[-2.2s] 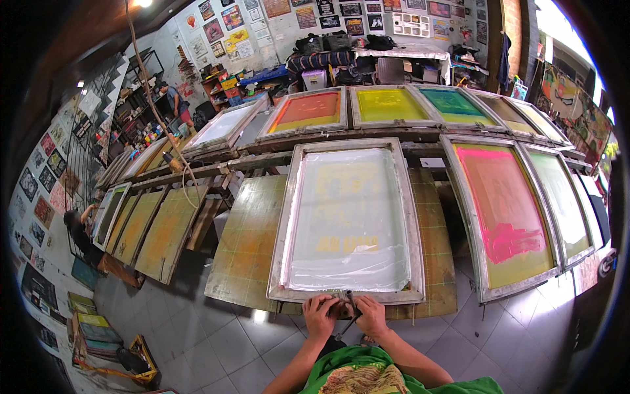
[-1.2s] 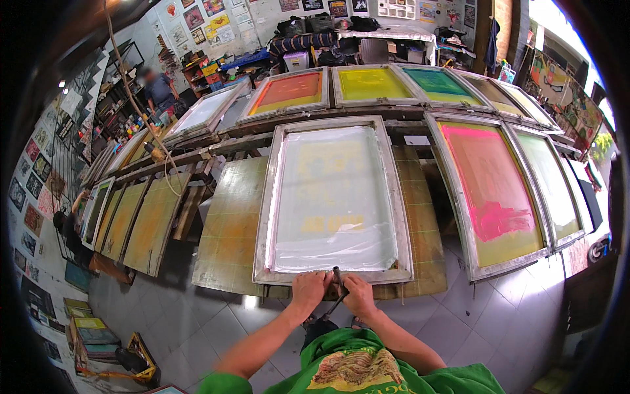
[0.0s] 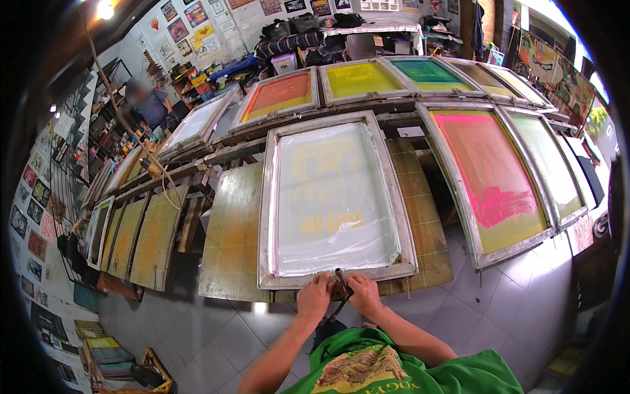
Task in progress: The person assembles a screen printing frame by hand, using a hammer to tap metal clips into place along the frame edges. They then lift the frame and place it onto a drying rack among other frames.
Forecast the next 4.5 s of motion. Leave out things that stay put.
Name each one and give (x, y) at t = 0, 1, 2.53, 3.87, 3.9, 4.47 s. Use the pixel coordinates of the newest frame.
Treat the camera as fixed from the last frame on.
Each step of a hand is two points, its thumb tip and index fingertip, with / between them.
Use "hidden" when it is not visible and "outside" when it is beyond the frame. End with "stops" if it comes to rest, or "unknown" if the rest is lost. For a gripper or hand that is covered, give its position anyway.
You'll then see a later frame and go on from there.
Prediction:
Y-shaped socket wrench: (346, 290) (348, 288) (357, 290) (354, 280) (355, 278) (435, 269)
slotted metal bracket: (335, 286) (334, 284) (289, 260) (281, 257) (279, 256) (274, 255)
left hand: (333, 283)/(327, 280) (323, 287)/(322, 285) (294, 273)/(296, 280) (281, 266)/(283, 270) (281, 266)/(283, 270) (272, 267)/(280, 272)
right hand: (343, 286)/(347, 282) (342, 285)/(345, 280) (349, 288)/(358, 282) (349, 287)/(359, 286) (352, 286)/(362, 284) (419, 266)/(421, 268)

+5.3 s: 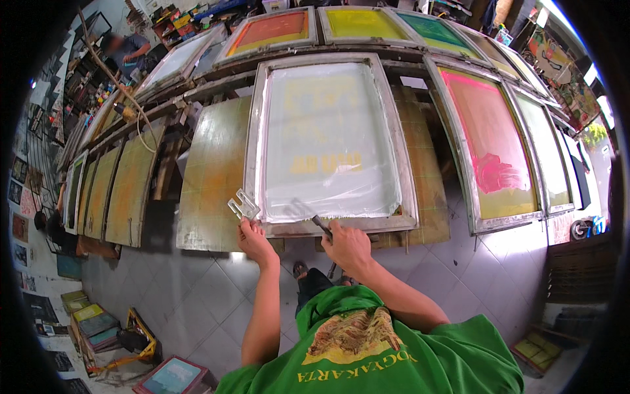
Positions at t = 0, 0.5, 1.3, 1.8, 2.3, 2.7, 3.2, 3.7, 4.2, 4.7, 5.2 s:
Y-shaped socket wrench: (330, 234) (400, 226) (349, 258) (371, 254) (372, 259) (363, 274) (286, 266) (276, 278) (302, 275) (289, 276) (295, 274)
slotted metal bracket: (243, 206) (255, 203) (308, 252) (234, 218) (215, 210) stops
left hand: (241, 221)/(252, 221) (252, 213)/(259, 217) (299, 241)/(307, 248) (230, 228)/(238, 237) (209, 213)/(204, 219) (213, 216)/(210, 215) (182, 234)/(182, 233) (215, 220)/(209, 211) (211, 221)/(209, 218) (213, 221)/(212, 218) (181, 216)/(185, 214)
right hand: (325, 238)/(335, 236) (393, 231)/(403, 229) (332, 261)/(338, 253) (354, 255)/(360, 250) (359, 251)/(366, 251) (362, 261)/(361, 266) (279, 269)/(279, 266) (264, 286)/(272, 281) (290, 280)/(297, 278) (279, 283)/(285, 281) (283, 280)/(290, 278)

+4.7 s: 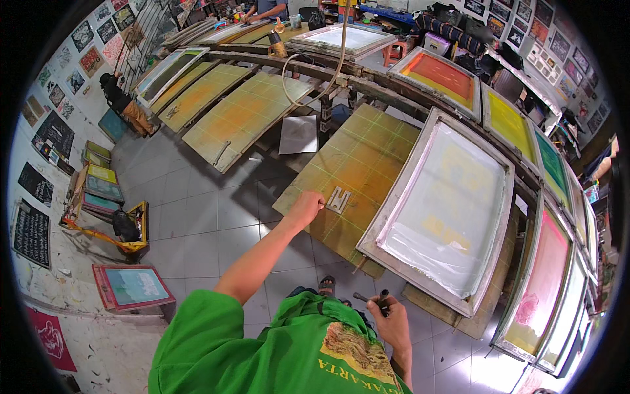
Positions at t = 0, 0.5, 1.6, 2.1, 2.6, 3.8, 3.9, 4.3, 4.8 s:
Y-shaped socket wrench: (381, 302) (385, 304) (391, 312) (395, 317) (356, 294) (226, 140) (229, 130) (215, 123) (206, 120)
slotted metal bracket: (338, 200) (338, 200) (338, 200) (340, 202) (328, 203) (177, 171) (174, 157) (180, 126) (182, 123)
left hand: (322, 207)/(321, 203) (300, 183)/(304, 184) (338, 192)/(325, 198) (345, 207)/(327, 198) (333, 211)/(326, 214) (171, 162)/(182, 163) (171, 145)/(178, 151) (182, 114)/(182, 121) (183, 117)/(182, 117)
right hand: (370, 303)/(372, 304) (374, 303)/(376, 304) (380, 311)/(381, 310) (387, 314)/(386, 315) (351, 293)/(353, 295) (232, 136)/(232, 141) (234, 127)/(235, 132) (214, 131)/(217, 129) (203, 136)/(209, 131)

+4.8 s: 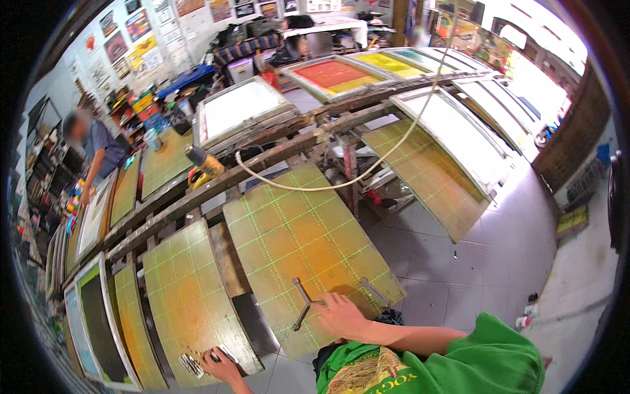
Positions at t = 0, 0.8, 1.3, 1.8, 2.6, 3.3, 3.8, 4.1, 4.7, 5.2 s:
white-mesh screen printing frame: (455, 133) (455, 133) (455, 133) (455, 133) (455, 133) (451, 145) (458, 143) (459, 142) (458, 143) (453, 148)
small metal spanner: (373, 291) (373, 291) (365, 283) (454, 235) (525, 176) (517, 160) (514, 159) (514, 158) (514, 161) (518, 162)
left hand: (214, 350)/(210, 352) (321, 313)/(306, 301) (362, 293)/(351, 301) (443, 246)/(437, 241) (517, 169)/(514, 164) (498, 165)/(493, 159) (498, 166)/(493, 160) stops
right hand: (323, 318)/(320, 306) (387, 316)/(390, 299) (442, 296)/(439, 286) (492, 241)/(493, 226) (527, 179)/(525, 184) (513, 164)/(511, 166) (513, 161)/(511, 162) (513, 160)/(511, 162) (513, 162)/(515, 163) (511, 166)/(510, 168)

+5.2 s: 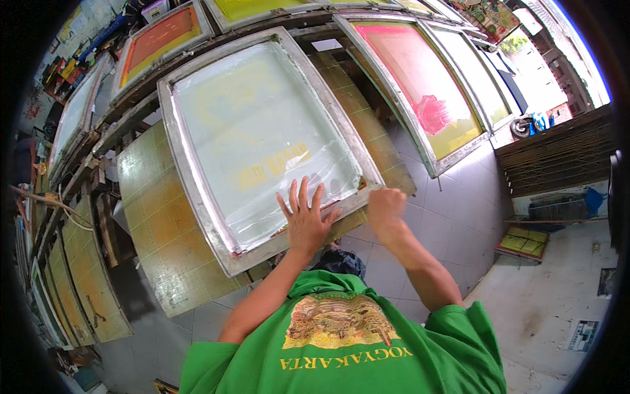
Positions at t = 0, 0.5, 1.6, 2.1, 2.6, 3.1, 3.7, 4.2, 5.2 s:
white-mesh screen printing frame: (264, 146) (258, 143) (258, 143) (258, 143) (258, 143) (258, 143) (262, 135) (271, 127) (271, 120)
small metal spanner: (387, 209) (380, 224) (329, 286) (330, 287) (335, 278) (312, 263) (268, 264) (262, 266) hidden
left hand: (338, 211)/(320, 187) (288, 224)/(287, 218) (316, 322)/(321, 309) (314, 295)/(317, 291) (319, 286)/(320, 278) (269, 321)/(265, 318) (222, 225)/(207, 217) (231, 220)/(215, 209) (275, 244)/(271, 211)
right hand: (377, 204)/(377, 205) (386, 223)/(384, 233) (333, 289)/(329, 285) (334, 288)/(336, 287) (335, 282)/(337, 279) (312, 273)/(311, 263) (268, 267)/(270, 261) (265, 270)/(269, 263) (253, 271)/(257, 266)

